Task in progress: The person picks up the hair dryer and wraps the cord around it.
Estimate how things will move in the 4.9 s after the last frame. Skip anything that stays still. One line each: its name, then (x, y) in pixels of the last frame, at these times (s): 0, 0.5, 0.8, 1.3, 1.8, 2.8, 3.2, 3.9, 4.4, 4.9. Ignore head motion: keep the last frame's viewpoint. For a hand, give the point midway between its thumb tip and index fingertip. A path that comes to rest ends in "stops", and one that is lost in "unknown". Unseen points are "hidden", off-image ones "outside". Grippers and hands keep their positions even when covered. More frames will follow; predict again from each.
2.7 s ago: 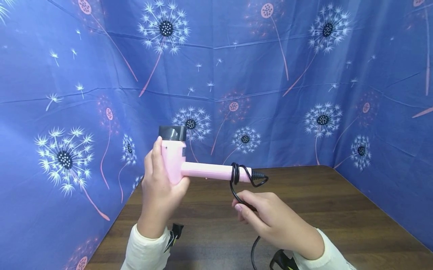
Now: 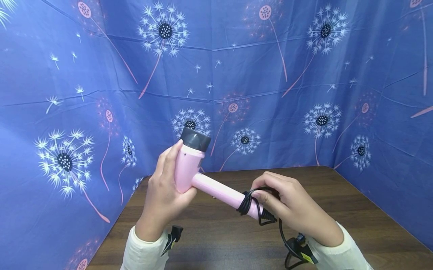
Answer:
pink hair dryer with black cord: (202, 182) (202, 183) (202, 183) (203, 183) (202, 181) (200, 176) (199, 175) (197, 174) stops
left hand: (190, 165) (191, 166) (192, 166) (192, 165) (191, 164) (184, 161) (183, 160) (182, 159) stops
right hand: (258, 196) (259, 196) (259, 194) (256, 194) (254, 194) (246, 205) (239, 205) (248, 219) (249, 224) (250, 223)

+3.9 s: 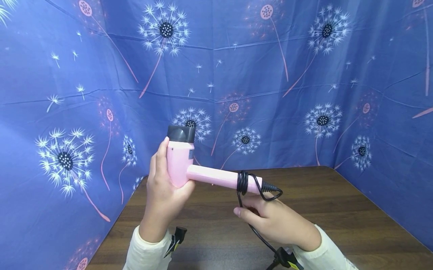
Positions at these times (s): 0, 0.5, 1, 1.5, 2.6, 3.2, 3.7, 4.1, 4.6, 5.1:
pink hair dryer with black cord: (198, 173) (197, 172) (196, 172) (196, 173) (204, 181) (207, 184) (209, 187) (208, 187) (206, 181) (204, 177)
left hand: (183, 159) (181, 159) (181, 159) (179, 159) (194, 166) (198, 168) (200, 169) (199, 169) (194, 165) (190, 162)
right hand: (249, 218) (250, 224) (251, 223) (253, 214) (254, 205) (257, 195) (261, 192) (260, 191) (254, 190) (252, 201)

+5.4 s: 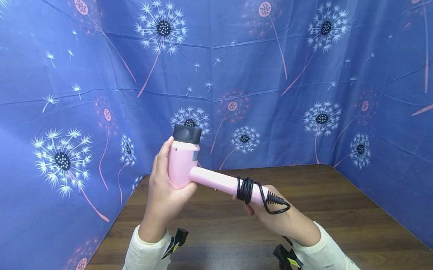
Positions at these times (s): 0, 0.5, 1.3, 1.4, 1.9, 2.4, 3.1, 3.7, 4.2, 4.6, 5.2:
pink hair dryer with black cord: (201, 176) (199, 174) (195, 170) (195, 170) (196, 171) (197, 174) (202, 180) (205, 184) (206, 187) (205, 184) (202, 177)
left hand: (185, 161) (182, 159) (177, 159) (177, 158) (178, 158) (182, 160) (192, 164) (196, 167) (197, 168) (194, 165) (188, 162)
right hand: (245, 202) (238, 205) (234, 215) (235, 215) (240, 213) (245, 210) (253, 203) (257, 199) (257, 196) (254, 195) (246, 203)

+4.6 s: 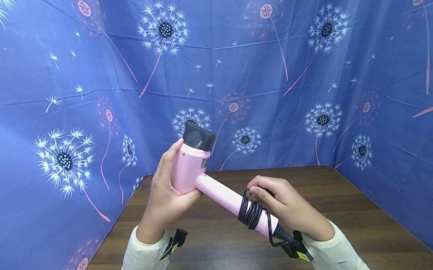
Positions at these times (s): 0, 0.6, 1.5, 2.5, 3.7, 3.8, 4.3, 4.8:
pink hair dryer with black cord: (206, 184) (203, 178) (198, 170) (201, 174) (205, 181) (204, 179) (200, 174) (202, 178)
left hand: (195, 166) (190, 162) (180, 158) (185, 160) (193, 164) (192, 164) (186, 161) (188, 162)
right hand: (255, 196) (247, 204) (240, 213) (255, 203) (261, 190) (256, 191) (249, 201) (252, 188)

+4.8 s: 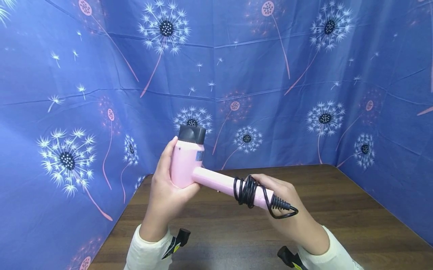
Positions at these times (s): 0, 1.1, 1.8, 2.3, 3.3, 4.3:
pink hair dryer with black cord: (204, 177) (205, 180) (203, 175) (199, 169) (224, 183) (289, 178)
left hand: (190, 161) (194, 165) (188, 160) (181, 157) (215, 170) (212, 227)
right hand: (255, 188) (267, 194) (254, 191) (248, 198) (247, 199) (296, 193)

